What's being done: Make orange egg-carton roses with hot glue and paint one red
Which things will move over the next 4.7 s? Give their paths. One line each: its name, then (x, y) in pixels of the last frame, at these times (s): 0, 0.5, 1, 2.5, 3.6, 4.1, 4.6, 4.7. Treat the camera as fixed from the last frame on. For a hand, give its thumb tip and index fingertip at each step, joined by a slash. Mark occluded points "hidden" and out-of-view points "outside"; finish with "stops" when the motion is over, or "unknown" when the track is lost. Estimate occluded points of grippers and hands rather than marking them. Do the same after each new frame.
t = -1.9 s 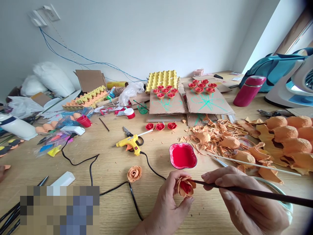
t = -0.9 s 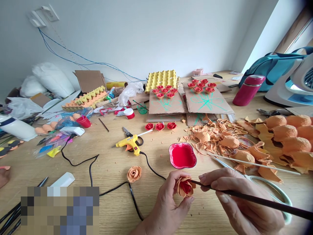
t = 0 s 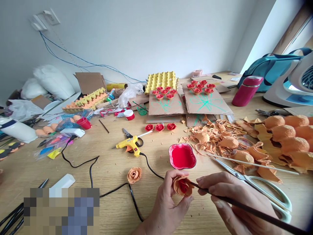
long dark paintbrush: (249, 210) (236, 215) (231, 214) (239, 213) (231, 173) (254, 185) (239, 210) (230, 212)
left hand: (191, 197)/(186, 177) (192, 197)/(185, 177) (194, 195)/(185, 177) (194, 193)/(183, 177) (194, 197)/(182, 171) (188, 194)/(183, 175) stops
right hand: (211, 201)/(208, 199) (215, 216)/(211, 208) (207, 207)/(202, 202) (214, 207)/(210, 203) (205, 170)/(195, 168) (243, 185)/(233, 181) (213, 208)/(206, 200) (208, 206)/(202, 201)

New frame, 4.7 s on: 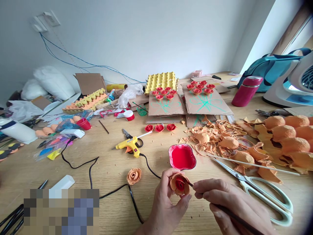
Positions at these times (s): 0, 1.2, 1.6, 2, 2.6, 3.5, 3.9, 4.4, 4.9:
orange egg-carton rose with red center: (180, 184) (181, 184) (181, 183) (183, 185) (183, 185) (184, 185) (184, 185) (185, 186) (187, 188)
long dark paintbrush: (231, 214) (236, 213) (252, 208) (254, 207) (255, 192) (254, 190) (252, 176) (255, 163) (236, 164)
left hand: (190, 195)/(181, 177) (191, 193)/(181, 178) (192, 193)/(182, 175) (196, 199)/(186, 179) (196, 198)/(186, 178) (200, 201)/(187, 176) (198, 199)/(187, 178) (196, 201)/(186, 177) (201, 208)/(189, 176)
right hand: (208, 207)/(202, 202) (210, 211)/(204, 203) (215, 201)/(208, 200) (220, 197)/(209, 194) (218, 187)/(211, 188) (210, 190)/(202, 185) (213, 180)/(204, 180) (216, 165)/(210, 164) (206, 164)/(203, 168)

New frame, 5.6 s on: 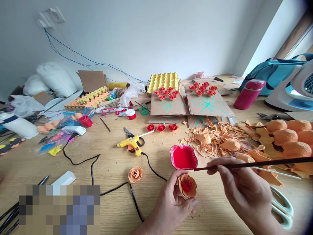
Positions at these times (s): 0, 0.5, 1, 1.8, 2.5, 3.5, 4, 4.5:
long dark paintbrush: (254, 164) (251, 175) (252, 182) (254, 185) (252, 194) (244, 212) (225, 216) (227, 217)
left hand: (203, 205)/(189, 176) (201, 202)/(189, 178) (202, 203)/(189, 178) (201, 201)/(188, 179) (199, 199)/(186, 179) (195, 199)/(186, 179) (193, 197)/(185, 181) (194, 198)/(185, 182)
right hand: (218, 167)/(213, 168) (221, 181)/(207, 179) (214, 186)/(204, 185) (215, 187)/(206, 187) (217, 192)/(210, 190) (210, 206)/(203, 200) (212, 208)/(202, 205) (214, 211)/(202, 205)

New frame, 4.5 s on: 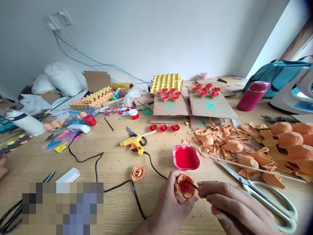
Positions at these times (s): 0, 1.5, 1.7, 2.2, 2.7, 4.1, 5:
long dark paintbrush: (228, 215) (250, 182) (250, 175) (244, 168) (250, 169) (245, 199) (230, 207)
left hand: (195, 198)/(186, 182) (187, 195)/(187, 178) (187, 195)/(187, 178) (187, 196)/(186, 177) (187, 193)/(186, 177) stops
right hand: (215, 209)/(204, 204) (212, 175)/(204, 171) (211, 170)/(204, 169) (209, 168)/(207, 170) (222, 169)/(218, 172) (222, 196)/(214, 194) (207, 203)/(203, 199)

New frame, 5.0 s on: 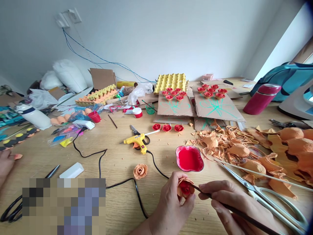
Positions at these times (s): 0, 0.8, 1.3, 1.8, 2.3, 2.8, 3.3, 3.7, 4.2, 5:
long dark paintbrush: (237, 212) (251, 211) (240, 212) (254, 180) (248, 179) (255, 176) (255, 193) (250, 209) (251, 209) (252, 207)
right hand: (212, 206)/(208, 202) (221, 205)/(215, 201) (211, 204)/(209, 204) (220, 175)/(211, 167) (213, 176)/(204, 168) (227, 175)/(218, 172) (220, 192)/(211, 187) (213, 195)/(204, 191) (215, 197)/(206, 196) (216, 196)/(207, 194)

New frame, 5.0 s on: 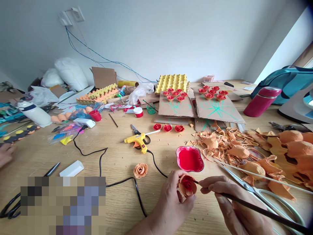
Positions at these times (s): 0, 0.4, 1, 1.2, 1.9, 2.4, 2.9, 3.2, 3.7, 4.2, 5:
long dark paintbrush: (252, 207) (246, 207) (254, 192) (255, 179) (246, 173) (254, 206) (246, 207) (246, 207) (253, 201) (253, 196) (246, 171)
right hand: (216, 196)/(207, 194) (216, 198)/(210, 194) (224, 185)/(216, 181) (221, 175)/(213, 167) (217, 174)/(211, 171) (226, 200)/(214, 195) (216, 197)/(207, 192) (221, 198)/(209, 195) (220, 195)/(211, 188) (222, 190)/(213, 184) (215, 171)/(211, 171)

